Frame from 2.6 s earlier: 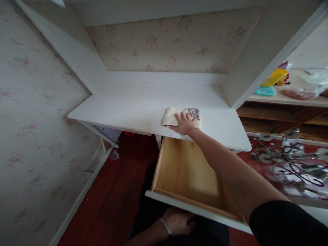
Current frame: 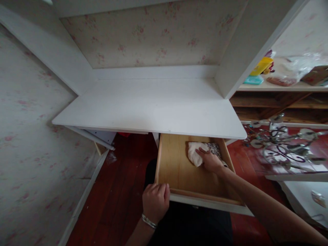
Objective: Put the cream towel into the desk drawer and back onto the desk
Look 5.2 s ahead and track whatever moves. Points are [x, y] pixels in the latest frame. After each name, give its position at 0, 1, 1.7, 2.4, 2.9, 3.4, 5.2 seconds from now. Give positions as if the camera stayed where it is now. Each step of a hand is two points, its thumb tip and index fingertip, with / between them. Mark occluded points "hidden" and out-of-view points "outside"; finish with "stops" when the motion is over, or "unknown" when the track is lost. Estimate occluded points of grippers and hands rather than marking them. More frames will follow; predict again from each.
cream patterned towel: [202, 152] [176, 181] [212, 185] [212, 146] [214, 162] [218, 185] [166, 147]
left hand: [167, 186]/[166, 194] [166, 187]/[166, 192] [167, 186]/[166, 193] [167, 186]/[166, 193] [167, 187]/[166, 193] [167, 187]/[165, 195] [157, 187]/[160, 194]
right hand: [208, 160]/[196, 150] [178, 182]/[169, 180] [217, 193]/[201, 187] [207, 150]/[204, 148] unknown

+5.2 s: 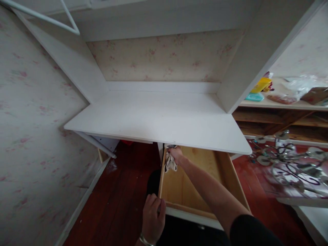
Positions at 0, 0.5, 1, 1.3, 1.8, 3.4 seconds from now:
cream patterned towel: [171, 157] [171, 155] [185, 180] [199, 207] [233, 201] [219, 159]
left hand: [162, 199]/[164, 208] [161, 200]/[163, 209] [145, 196]/[149, 196] [156, 191]/[160, 197] [163, 191]/[163, 197] [165, 189]/[165, 195]
right hand: [169, 151]/[167, 147] [172, 160]/[164, 149] unknown

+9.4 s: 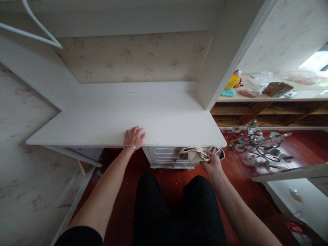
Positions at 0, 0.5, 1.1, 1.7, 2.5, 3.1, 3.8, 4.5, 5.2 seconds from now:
cream patterned towel: [201, 154] [208, 156] [159, 123] [158, 125] [163, 125] [162, 126] [152, 122] stops
left hand: [145, 134]/[143, 129] [144, 134]/[144, 129] [144, 134]/[143, 129] [142, 133]/[140, 128] [147, 127]/[152, 123] [165, 139]/[166, 129] [150, 132]/[155, 125] [150, 132]/[152, 129] [148, 125]/[149, 127]
right hand: [202, 149]/[201, 145] [213, 154]/[210, 145] [165, 130]/[165, 129] [170, 121]/[174, 124] [176, 116]/[175, 118] [175, 129]/[177, 130] [210, 139]/[208, 135] [212, 143]/[207, 138] [211, 142]/[207, 138]

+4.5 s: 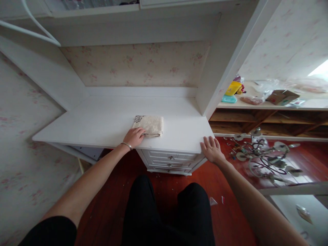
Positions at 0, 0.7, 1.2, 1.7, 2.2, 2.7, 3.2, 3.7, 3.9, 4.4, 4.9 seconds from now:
wooden drawer with white front: [171, 156] [171, 156] [171, 156] [171, 156] [171, 156] [171, 156] [171, 156] [171, 156] [171, 156] [171, 156] [174, 167]
left hand: [144, 135]/[146, 132] [142, 129]/[144, 130] [142, 136]/[145, 137] [156, 138]/[153, 142] [127, 134]/[126, 130] stops

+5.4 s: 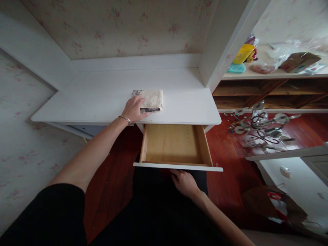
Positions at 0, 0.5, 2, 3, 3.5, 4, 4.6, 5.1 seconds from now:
cream patterned towel: [148, 100] [148, 100] [162, 134] [184, 134] [188, 154] [187, 164] [162, 158] [162, 133]
wooden drawer with white front: [175, 147] [176, 155] stops
left hand: [146, 113]/[143, 99] [150, 110]/[148, 98] [158, 138]/[162, 130] [188, 137]/[195, 132] [189, 161]/[192, 158] [185, 171]/[189, 169] [158, 162]/[166, 161] [161, 136]/[167, 133]
right hand: [174, 176]/[171, 171] [176, 188]/[170, 186] [176, 189]/[170, 186] [177, 189]/[171, 187] [177, 188]/[171, 187] [177, 189]/[170, 185] stops

